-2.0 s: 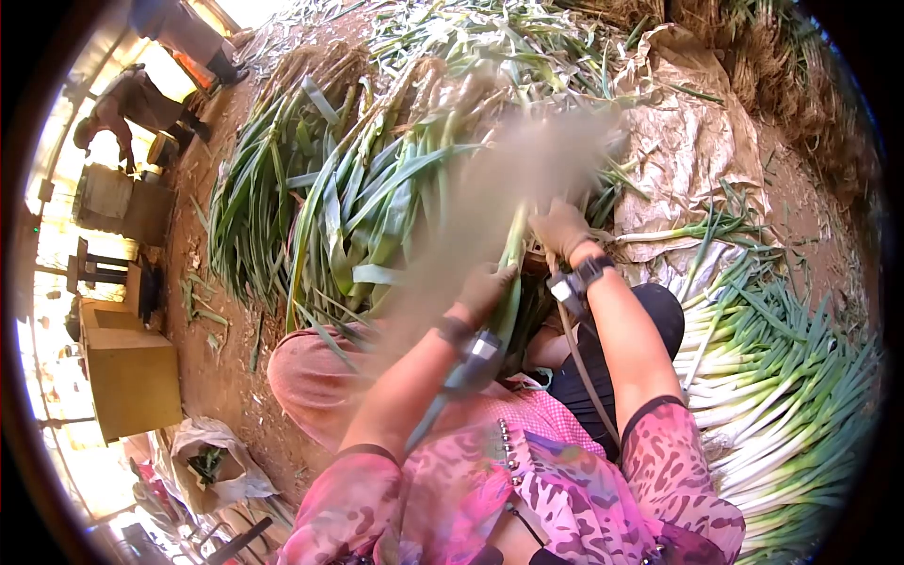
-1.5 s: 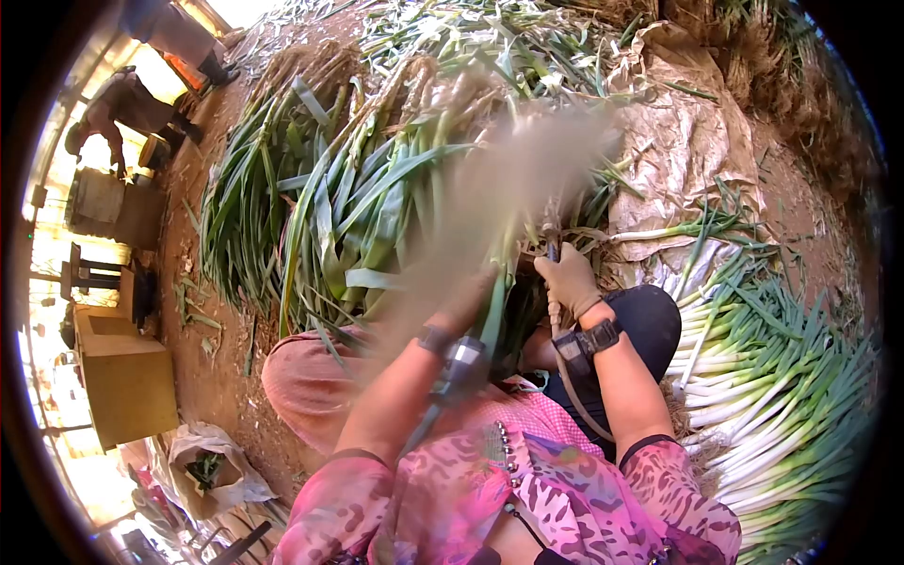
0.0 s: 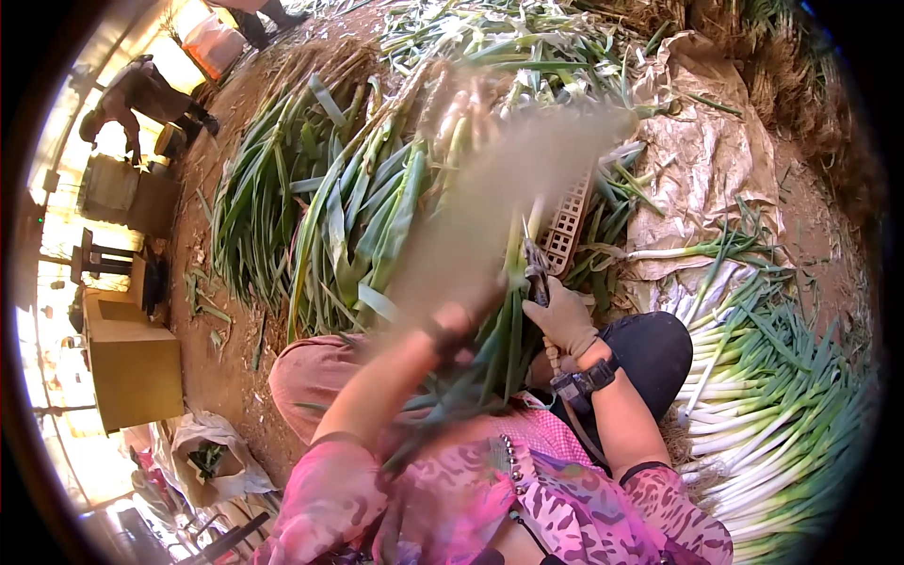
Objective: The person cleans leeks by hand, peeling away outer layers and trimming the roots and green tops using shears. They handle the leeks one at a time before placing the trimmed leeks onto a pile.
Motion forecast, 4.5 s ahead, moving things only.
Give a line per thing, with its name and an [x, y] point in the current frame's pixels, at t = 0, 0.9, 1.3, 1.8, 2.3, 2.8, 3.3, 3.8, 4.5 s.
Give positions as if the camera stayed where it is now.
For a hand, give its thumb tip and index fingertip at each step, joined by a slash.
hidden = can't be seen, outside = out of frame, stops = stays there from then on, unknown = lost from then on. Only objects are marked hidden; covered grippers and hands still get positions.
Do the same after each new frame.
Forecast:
metal shears with hose: [537, 271] [530, 305] [534, 297] [524, 275] [522, 264] [539, 256] [534, 254] [528, 252] [530, 277]
single leek: [459, 233] [482, 261] [501, 258] [503, 270] [504, 264] [516, 267] [517, 264] [505, 266] [505, 266]
single leek: [412, 177] [412, 177] [412, 177] [412, 177] [412, 177] [412, 177] [412, 177] [411, 178] [440, 235]
left hand: [504, 266]/[488, 258] [529, 269]/[507, 261] [510, 260]/[508, 260] [492, 254]/[496, 264] [505, 284]/[494, 282] [514, 299]/[500, 294] [517, 300]/[505, 299] [445, 221]/[424, 212] [472, 265]/[447, 249]
right hand: [527, 302]/[545, 289] [526, 342]/[544, 328] [524, 331]/[544, 318] [518, 313]/[533, 296] [517, 290]/[538, 276] [528, 274]/[550, 263] [526, 225]/[547, 218] [526, 286]/[545, 276] [522, 311]/[540, 304]

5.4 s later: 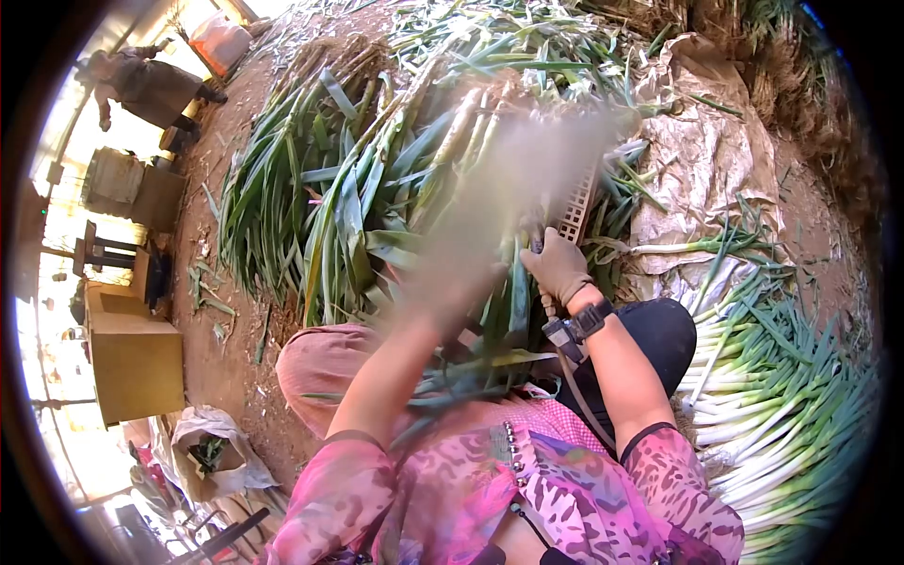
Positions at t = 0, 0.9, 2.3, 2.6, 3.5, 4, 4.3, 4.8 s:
metal shears with hose: [535, 237] [541, 230] [523, 253] [517, 259] [524, 231] [522, 253] [530, 230] [532, 204]
left hand: [506, 267]/[486, 261] [523, 309]/[511, 271] [501, 212]/[487, 193] [485, 214]/[482, 216] [480, 218]/[489, 228] [508, 226]/[494, 212] [522, 227]/[504, 222] [503, 274]/[491, 270]
right hand: [524, 258]/[544, 251] [535, 244]/[555, 233] [510, 278]/[530, 273] [509, 283]/[528, 272] [514, 242]/[535, 235] [518, 277]/[537, 268] [522, 242]/[543, 233] [527, 215]/[547, 208]

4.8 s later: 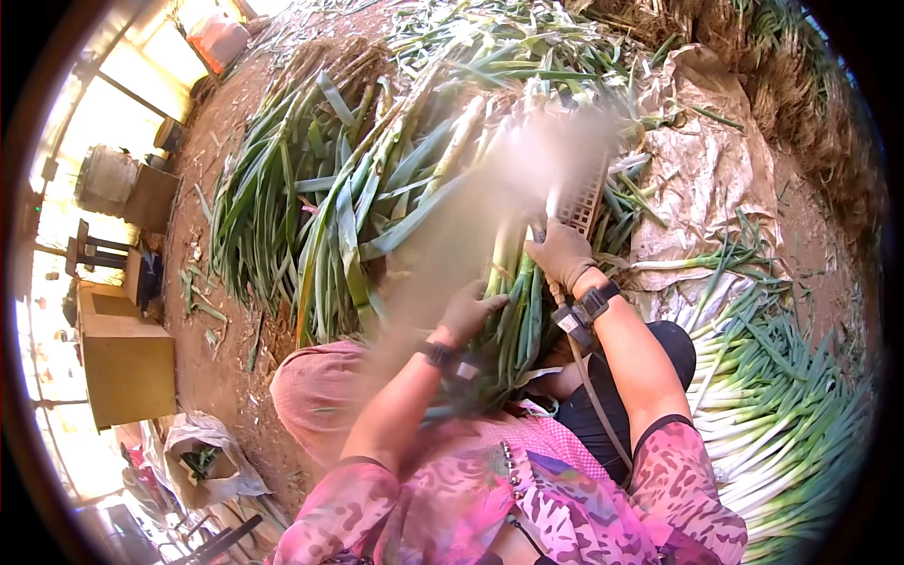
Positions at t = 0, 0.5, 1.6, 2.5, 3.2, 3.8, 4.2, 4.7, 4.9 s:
metal shears with hose: [537, 226] [535, 244] [514, 240] [514, 285] [506, 259] [517, 245] [518, 243] [497, 296] [494, 307]
left hand: [505, 298]/[492, 291] [397, 191]/[365, 169] [490, 288]/[484, 281] [467, 258]/[456, 249] [462, 252]/[457, 254] [488, 265]/[480, 266] [458, 236]/[451, 225] [462, 260]/[438, 253] [465, 260]/[442, 240]
right hand: [532, 239]/[551, 231] [525, 278]/[546, 270] [505, 253]/[525, 246] [506, 319]/[525, 313] [498, 281]/[517, 275] [510, 264]/[530, 256] [507, 269]/[531, 262] [491, 329]/[511, 318] [491, 335]/[510, 324]

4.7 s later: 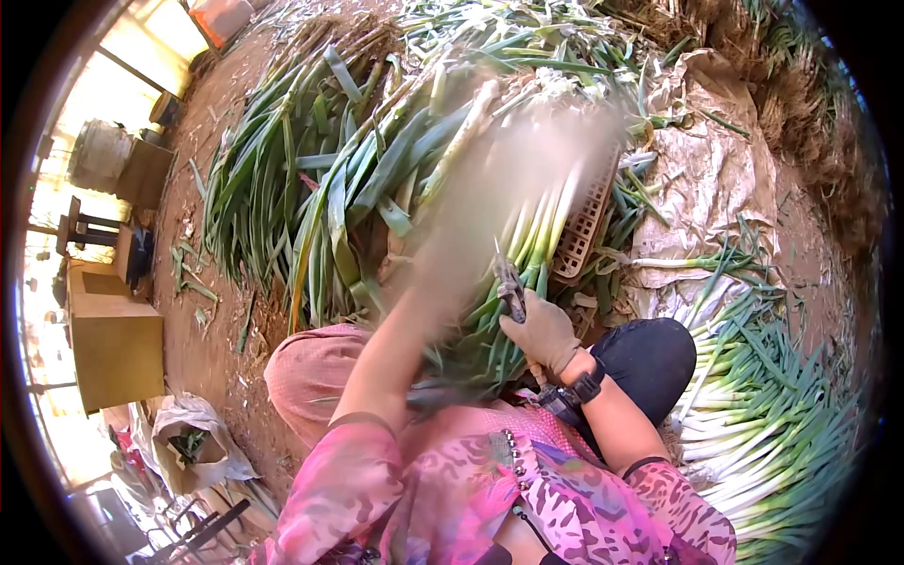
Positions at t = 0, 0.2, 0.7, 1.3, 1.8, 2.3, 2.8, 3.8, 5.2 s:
metal shears with hose: [508, 287] [504, 297] [523, 230] [512, 222] [570, 240] hidden hidden hidden hidden
bunch of leeks: [525, 251] [525, 251] [525, 251] [525, 251] [525, 251] [527, 242] [535, 238] [554, 245] [506, 275]
left hand: [470, 247]/[444, 238] [474, 247]/[450, 225] [485, 270]/[475, 253] [478, 297]/[472, 279] [484, 211]/[468, 205] [499, 214]/[484, 207] [521, 222]/[519, 215] [549, 193]/[539, 188] [497, 304]/[513, 259]
right hand: [501, 320]/[521, 309] [501, 326]/[520, 315] [509, 249]/[533, 242] [507, 239]/[531, 230] [554, 263]/[576, 262] [537, 215]/[559, 214] [552, 210]/[537, 212] [578, 211]/[560, 212] [539, 217]/[541, 174]

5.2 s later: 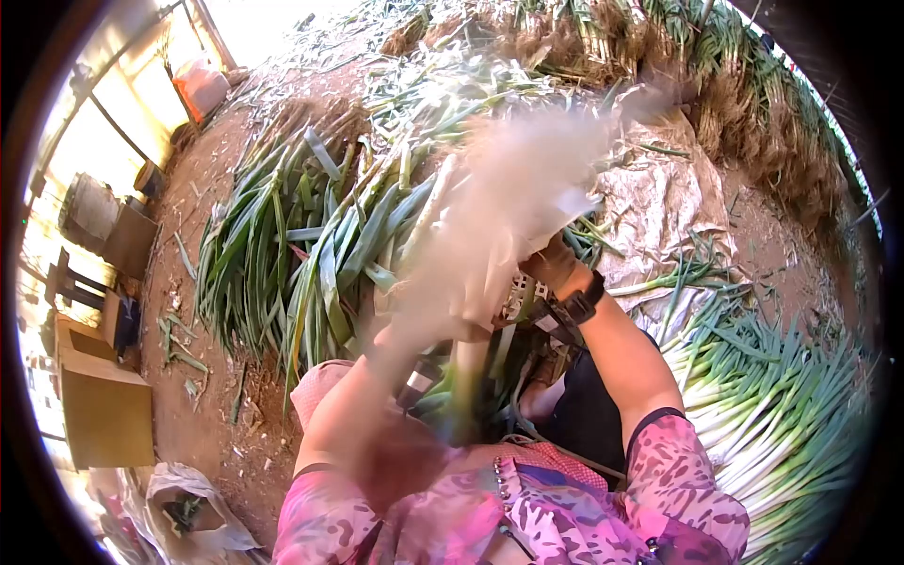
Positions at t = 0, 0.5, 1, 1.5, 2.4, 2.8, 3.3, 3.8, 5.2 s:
bunch of leeks: [477, 297] [443, 275] [462, 322] [474, 322] [319, 299] [509, 495] outside outside [634, 498]
peeled outer leek leaves: [562, 212] [625, 95] [606, 169] [572, 266] [584, 221] hidden hidden hidden hidden
left hand: [474, 327]/[482, 290] [474, 324]/[480, 291] [536, 299]/[538, 282] [541, 316]/[521, 293] [358, 221]/[370, 191] [397, 138]/[412, 98] [526, 271]/[515, 227] [520, 346]/[514, 303] [539, 365]/[533, 326]
right hand: [496, 251]/[494, 219] [607, 94]/[610, 75] [514, 277]/[508, 262] [551, 202]/[556, 194] [588, 160]/[599, 150] [450, 295]/[399, 212] [482, 321]/[486, 274] [573, 316]/[561, 302] [731, 136]/[725, 140]

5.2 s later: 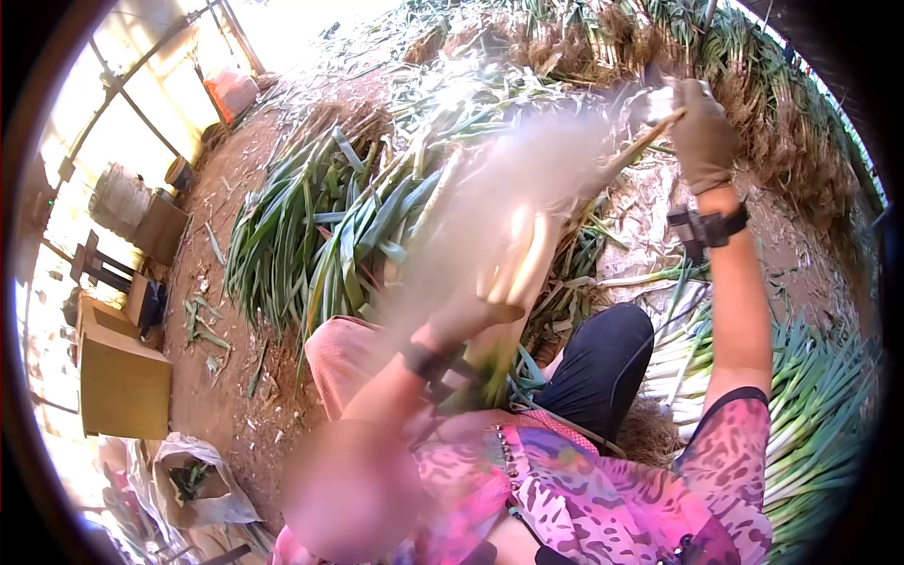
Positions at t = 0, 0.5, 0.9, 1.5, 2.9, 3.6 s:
bunch of leeks: [508, 290] [420, 263] [427, 272] [470, 276] [448, 54] [658, 334]
left hand: [512, 302]/[509, 272] [448, 286]/[452, 246] [438, 300]/[447, 269] [469, 246]/[473, 231] [497, 30]/[536, 4] [618, 375]/[631, 358]
right hand: [664, 98]/[664, 104] [514, 238]/[503, 188] [566, 79]/[550, 92] [463, 192]/[466, 135] [579, 228]/[553, 183] [694, 323]/[695, 315]

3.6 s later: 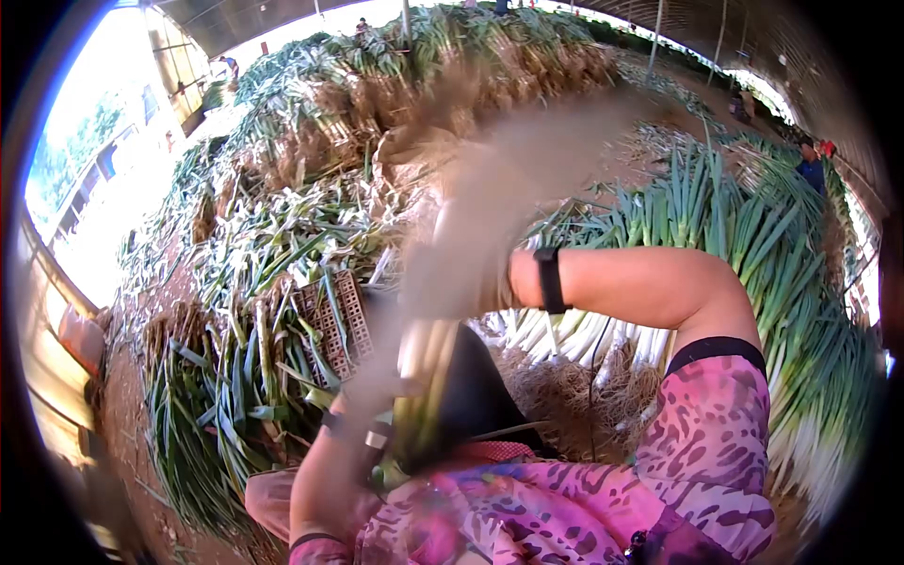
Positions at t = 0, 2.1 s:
bunch of leeks: [431, 332] [603, 343]
left hand: [420, 384]/[432, 363] [399, 422]/[397, 419]
right hand: [421, 308]/[417, 302] [586, 299]/[580, 287]

